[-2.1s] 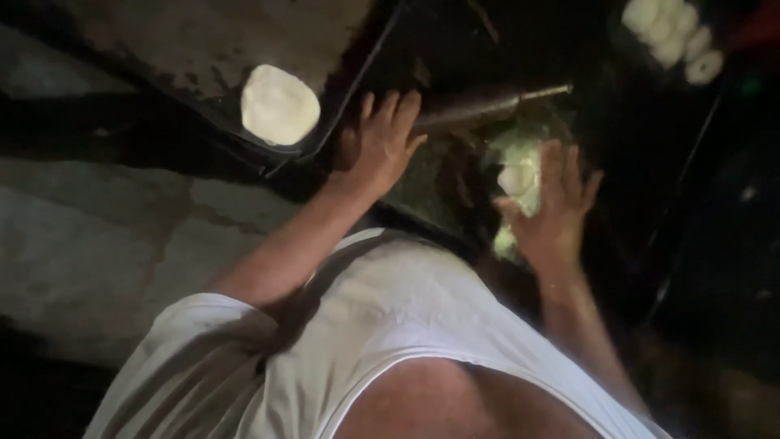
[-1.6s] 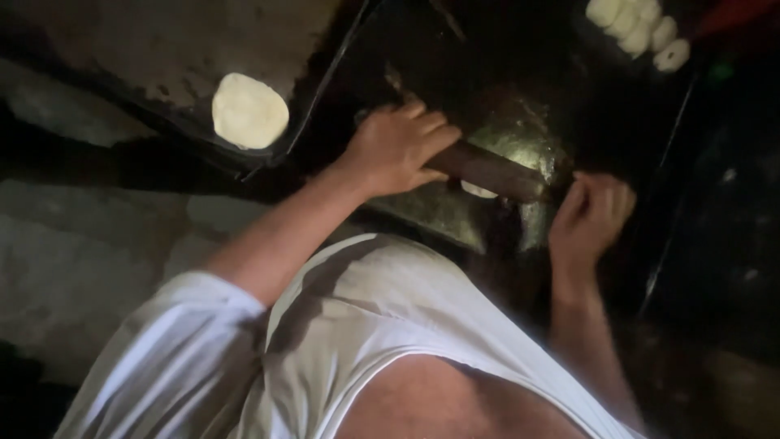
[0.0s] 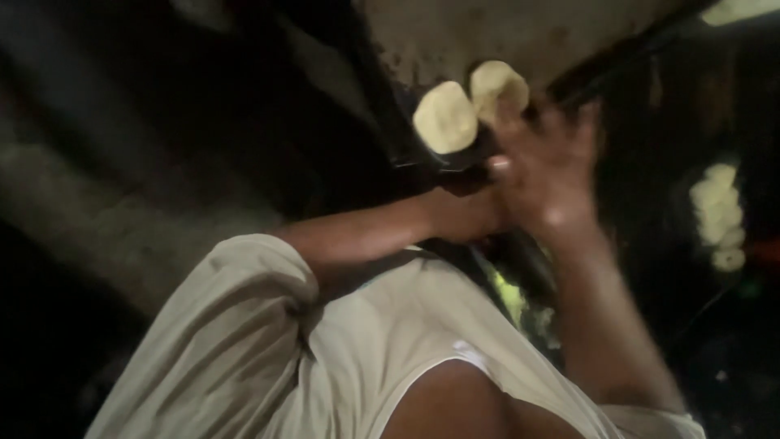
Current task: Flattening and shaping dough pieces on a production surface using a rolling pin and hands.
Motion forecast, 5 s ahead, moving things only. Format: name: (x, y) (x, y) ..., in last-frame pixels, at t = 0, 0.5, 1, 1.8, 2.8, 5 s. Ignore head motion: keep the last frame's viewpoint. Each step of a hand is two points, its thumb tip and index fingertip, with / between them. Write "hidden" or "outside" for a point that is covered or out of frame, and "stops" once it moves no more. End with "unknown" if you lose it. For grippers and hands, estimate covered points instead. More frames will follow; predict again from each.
dark rolling pin: hidden (516, 259) (639, 184) (556, 193) (569, 251) (539, 226)
pale dough piece: (498, 90) (505, 115) stops
pale dough piece: hidden hidden hidden (753, 286) (559, 110) (559, 110)
left hand: (505, 230)/(533, 220) (482, 245)/(523, 228) (579, 178)/(596, 157) (519, 195)/(537, 161) (566, 250)/(591, 215) (492, 227)/(517, 196)
right hand: (509, 154)/(512, 135) (692, 189)/(724, 174) unknown

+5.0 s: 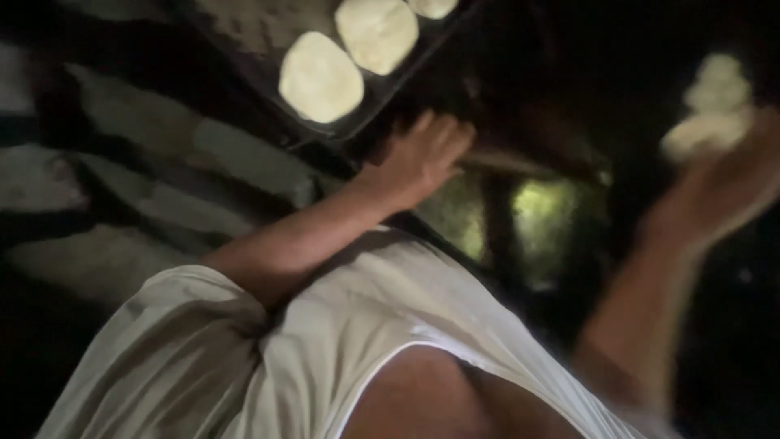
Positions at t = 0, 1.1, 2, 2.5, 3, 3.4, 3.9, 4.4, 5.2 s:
dark rolling pin: (506, 156) (501, 212) (504, 194) (476, 211) (501, 144) (499, 142) (520, 178) (476, 223) (478, 212)
pale dough piece: (697, 137) (534, 217) outside outside stops
pale dough piece: hidden hidden hidden hidden (562, 208) (533, 210) (519, 216) (531, 203) outside
left hand: (458, 173)/(471, 133) (480, 220)/(510, 183) (455, 187)/(483, 170) (439, 217)/(474, 183) (459, 161)/(473, 119) (461, 159)/(475, 119) (518, 186)/(532, 134) (445, 216)/(481, 192) (437, 208)/(469, 179)
right hand: (681, 182)/(715, 167) (601, 262)/(591, 259) outside (665, 94)/(690, 61) (585, 204)/(612, 184) (499, 240)/(525, 206) (618, 225)/(607, 223) (544, 204)/(556, 189) (638, 8)/outside

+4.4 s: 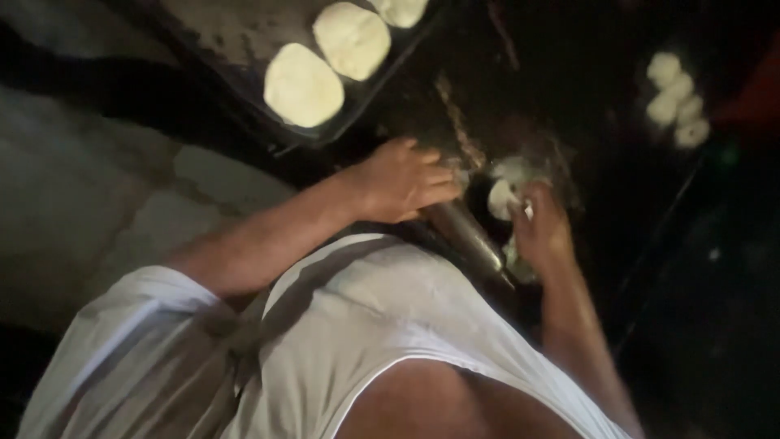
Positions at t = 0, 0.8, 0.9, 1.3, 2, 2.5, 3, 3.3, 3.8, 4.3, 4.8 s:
dark rolling pin: (451, 219) (452, 209) (435, 204) (465, 188) (481, 185) (482, 226) (468, 228) (470, 220) (460, 207) (475, 163) (481, 211)
pale dough piece: (503, 199) outside stops
pale dough piece: (663, 68) (663, 68) (663, 68) (702, 108) (512, 220) (512, 220) (524, 197) hidden hidden hidden hidden
pale dough piece: (663, 109) (663, 109) (663, 109) (663, 109) (663, 109) (663, 109) (663, 109) (663, 109) (586, 173) (519, 229) (510, 258)
left hand: (420, 214)/(453, 188) (413, 207)/(442, 177) (404, 216)/(433, 182) (425, 195)/(443, 158) (451, 193)/(464, 155) (462, 206)/(490, 181) (424, 223)/(460, 195) (429, 203)/(455, 186) (424, 211)/(454, 181) (442, 178)/(451, 135) (449, 216)/(463, 174)
right hand: (517, 201)/(527, 186) (586, 12)/outside (598, 54)/(605, 31) (686, 122)/(717, 99) (560, 255)/(556, 233) (556, 243)/(558, 235) (541, 166)/(542, 150) outside (638, 100)/(666, 69) (522, 230)/(553, 204) (535, 279)/(539, 259)

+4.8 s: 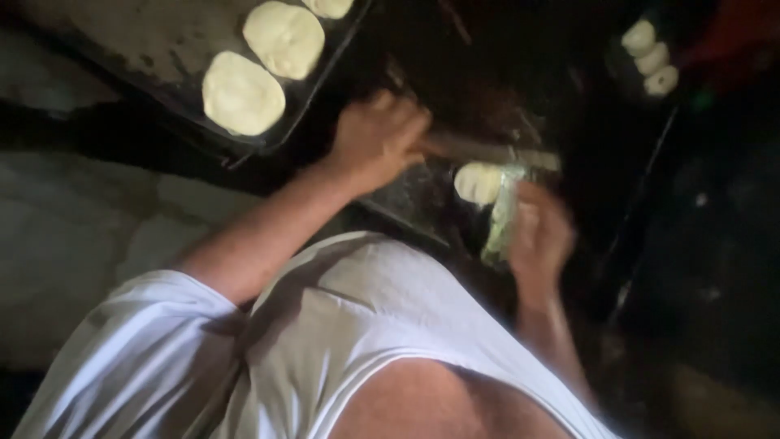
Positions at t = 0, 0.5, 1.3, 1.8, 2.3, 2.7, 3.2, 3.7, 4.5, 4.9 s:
dark rolling pin: (448, 145) (455, 186) (464, 167) (436, 169) (440, 179) (443, 110) (452, 98) (481, 147) (464, 159) (455, 166)
pale dough piece: (479, 183) (479, 183) outside (144, 35) (194, 23) stops
pale dough piece: (639, 37) (639, 37) (639, 37) (639, 37) (630, 55) (622, 72) (510, 155) (485, 175) (382, 1) outside
left hand: (419, 158)/(423, 110) (426, 168)/(450, 136) (421, 170)/(449, 139) (425, 163)/(442, 141) (407, 194)/(428, 153) (422, 129)/(418, 84) (426, 120)/(424, 76) (475, 142)/(476, 96) (415, 134)/(450, 114) (417, 147)/(435, 132)
right hand: (515, 203)/(516, 183) (536, 200)/(529, 198) outside (213, 109)/(193, 80) (628, 19)/(637, 5) (622, 77)/(656, 44) (483, 195)/(492, 157) (576, 169)/(573, 163) outside outside

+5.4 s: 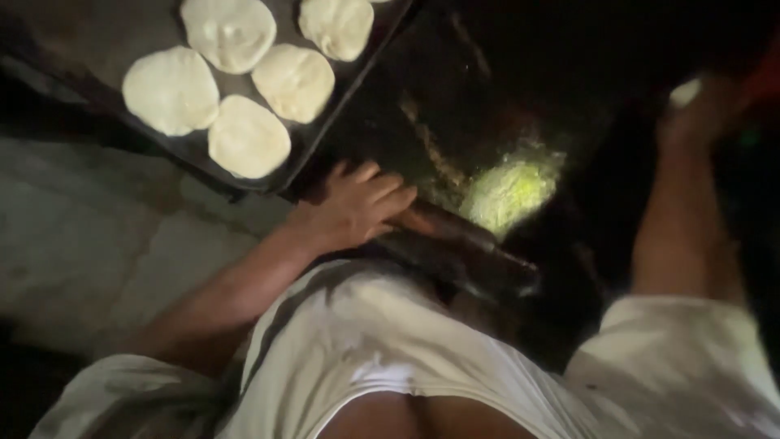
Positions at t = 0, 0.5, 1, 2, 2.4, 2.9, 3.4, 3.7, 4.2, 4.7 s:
dark rolling pin: (429, 223) (427, 150) (452, 195) (448, 214) (442, 211) (429, 217) (427, 181) (428, 172) (430, 168) (472, 200)
pale dough piece: (583, 161) (492, 204) (467, 223) (454, 171) outside outside stops
pale dough piece: (686, 91) (550, 42) (550, 42) (550, 42) (550, 42) (550, 42) (624, 146) (515, 227) (486, 237) (476, 245)
left hand: (389, 231)/(413, 190) (406, 171)/(398, 126) (426, 209)/(436, 160) (403, 217)/(428, 184) (390, 199)/(409, 177) (380, 204)/(403, 184) (404, 196)/(408, 156) (408, 193)/(408, 148) (412, 195)/(410, 155) (462, 210)/(468, 167)
right hand: (715, 69)/(707, 68) (500, 215)/(509, 180) (544, 225)/(547, 218) (488, 142)/(496, 114) outside outside (614, 159)/(661, 113) (532, 233)/(542, 203) (474, 272)/(497, 234) (575, 223)/(569, 220)

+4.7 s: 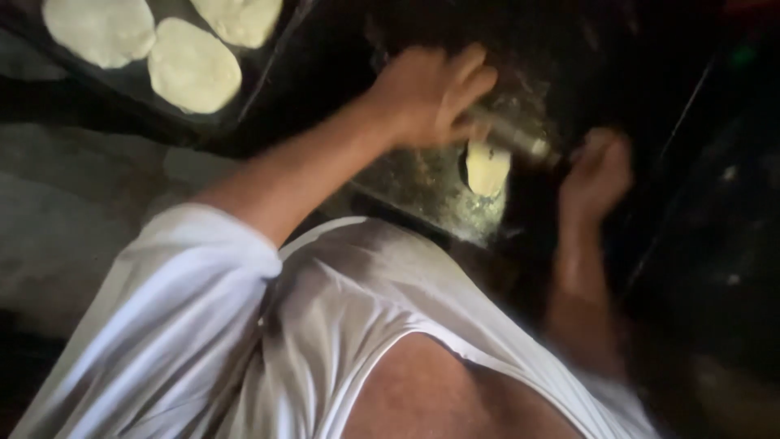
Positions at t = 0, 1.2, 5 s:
dark rolling pin: (481, 122) (454, 143) outside
left hand: (473, 126)/(479, 77) (406, 130)/(436, 104) outside
right hand: (594, 144)/(587, 143) outside outside

